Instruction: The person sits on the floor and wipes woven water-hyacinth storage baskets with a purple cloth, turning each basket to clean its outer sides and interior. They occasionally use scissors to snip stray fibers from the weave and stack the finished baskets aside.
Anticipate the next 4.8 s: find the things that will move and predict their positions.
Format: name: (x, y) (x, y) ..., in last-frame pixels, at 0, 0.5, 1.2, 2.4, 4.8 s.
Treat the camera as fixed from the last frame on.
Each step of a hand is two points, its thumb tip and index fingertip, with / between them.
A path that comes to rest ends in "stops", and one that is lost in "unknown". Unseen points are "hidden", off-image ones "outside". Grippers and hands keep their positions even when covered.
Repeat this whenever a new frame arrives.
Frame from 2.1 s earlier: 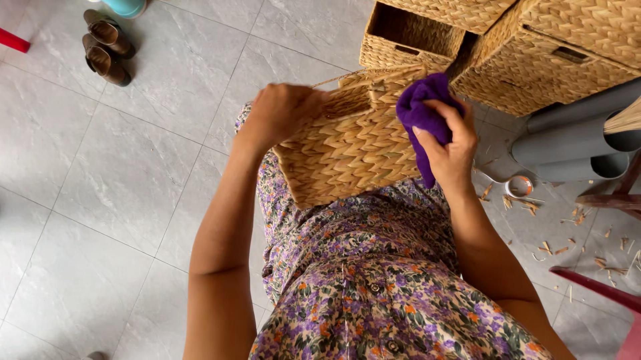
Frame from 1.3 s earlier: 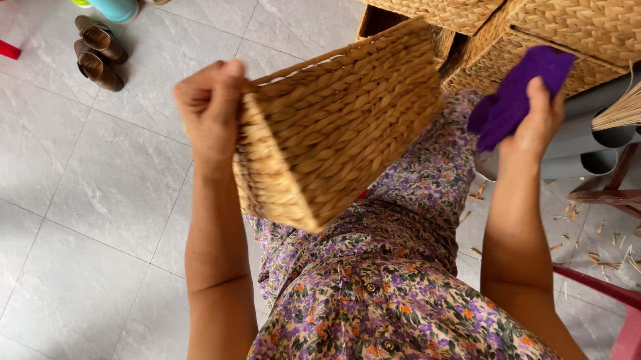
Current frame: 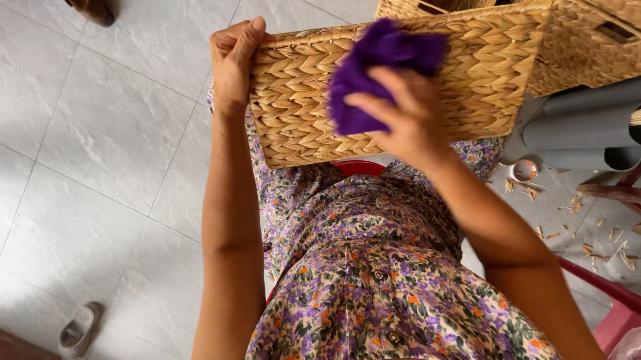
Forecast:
woven water-hyacinth basket: (396, 88) (397, 90) (383, 85) (401, 86) (340, 80)
purple cloth: (379, 72) (380, 94) (502, 92) (390, 51) outside
left hand: (258, 22)/(269, 47) (261, 21)/(272, 48) (257, 12)/(270, 44) (253, 8)/(265, 45) outside
right hand: (367, 120)/(357, 101) (348, 147)/(339, 126) (464, 124)/(465, 101) (338, 103)/(339, 77) unknown

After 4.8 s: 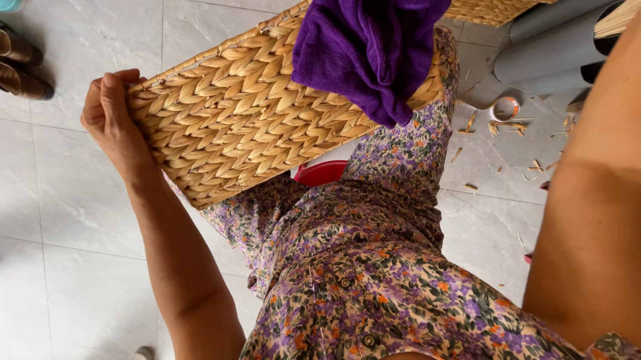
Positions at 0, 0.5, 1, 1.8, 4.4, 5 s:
woven water-hyacinth basket: (275, 110) (300, 109) (319, 120) (325, 112) (300, 73) (322, 70)
purple cloth: (366, 52) (366, 52) (366, 52) (366, 52) (366, 52) (195, 111)
metal scissors: hidden hidden (545, 120) (388, 141) hidden hidden
left hand: (105, 76)/(135, 80) (126, 82)/(135, 72) (199, 107)/(196, 111) (322, 139)/(314, 135) (109, 49)/(132, 35) (112, 74)/(138, 44)

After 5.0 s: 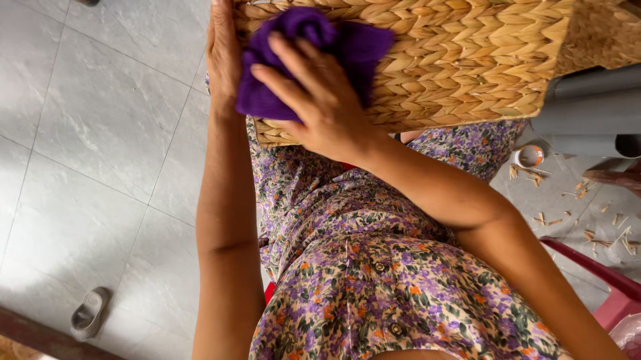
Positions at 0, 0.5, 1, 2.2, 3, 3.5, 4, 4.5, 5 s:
woven water-hyacinth basket: (406, 68) (381, 66) (402, 69) (385, 65) (370, 75) (402, 68) (391, 54) (362, 68) (462, 59)
purple cloth: (306, 60) (539, 47) (294, 107) (542, 41) (466, 64) (302, 91) (498, 72) (493, 107) outside
left hand: outside outside outside outside (225, 7)/outside outside outside outside outside
right hand: (281, 118)/(261, 69) (530, 70)/(539, 22) (292, 161)/(264, 133) (541, 36)/outside (470, 91)/(462, 69) (287, 164)/(264, 140) (493, 97)/(503, 71) (491, 112)/(510, 85) (628, 69)/(630, 30)

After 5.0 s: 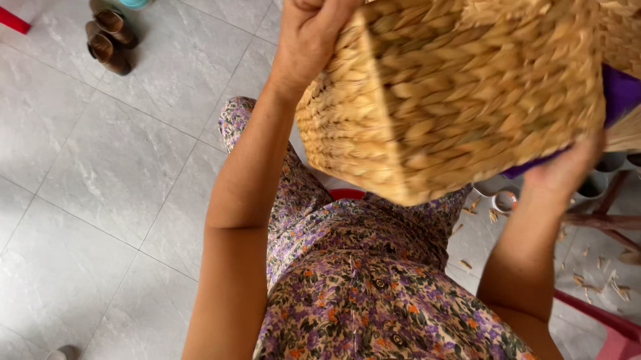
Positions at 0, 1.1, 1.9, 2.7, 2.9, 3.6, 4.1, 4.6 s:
woven water-hyacinth basket: (441, 100) (394, 129) (400, 120) (396, 120) (395, 123) (386, 115) (404, 113) (390, 124)
purple cloth: (613, 98) (413, 122) (411, 115) (393, 118) (470, 98) (423, 117) (352, 142) (465, 111)
left hand: outside/(360, 17) (323, 80)/(335, 98) (334, 71)/(341, 89) (331, 69)/(341, 84) (336, 68)/(346, 78) (331, 64)/(344, 70) (328, 63)/(334, 68) (320, 71)/(331, 82)
right hand: (595, 110)/(588, 79) (400, 158)/(388, 129) (403, 149)/(389, 129) (391, 153)/(374, 130) (454, 129)/(457, 105) (414, 156)/(402, 133) (346, 192)/(321, 168) (450, 143)/(457, 116)

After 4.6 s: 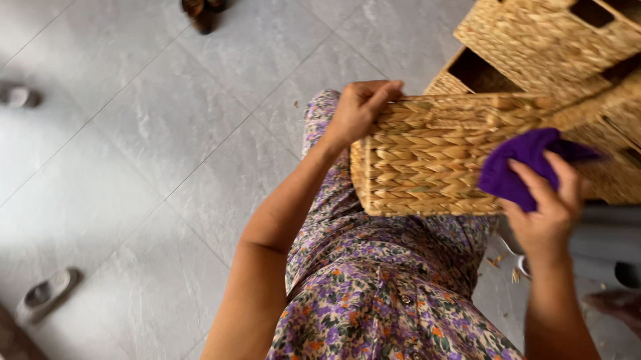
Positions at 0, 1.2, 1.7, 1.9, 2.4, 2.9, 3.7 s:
woven water-hyacinth basket: (446, 155) (446, 155) (432, 156) (415, 163) (391, 126) (451, 142) (460, 147)
purple cloth: (526, 165) (357, 175) (532, 191) (509, 205) (566, 177) (605, 190) (425, 105)
left hand: (395, 86)/(399, 99) (371, 92)/(374, 109) (456, 97)/(435, 98) (480, 100)/(457, 103) (284, 46)/(293, 74) (330, 50)/(345, 20) (353, 36)/(367, 39)
right hand: (499, 192)/(517, 167) (349, 226)/(332, 199) (527, 191)/(544, 175) (516, 199)/(517, 184) (603, 167)/(599, 152) (626, 174)/(630, 161) (397, 141)/(402, 109)

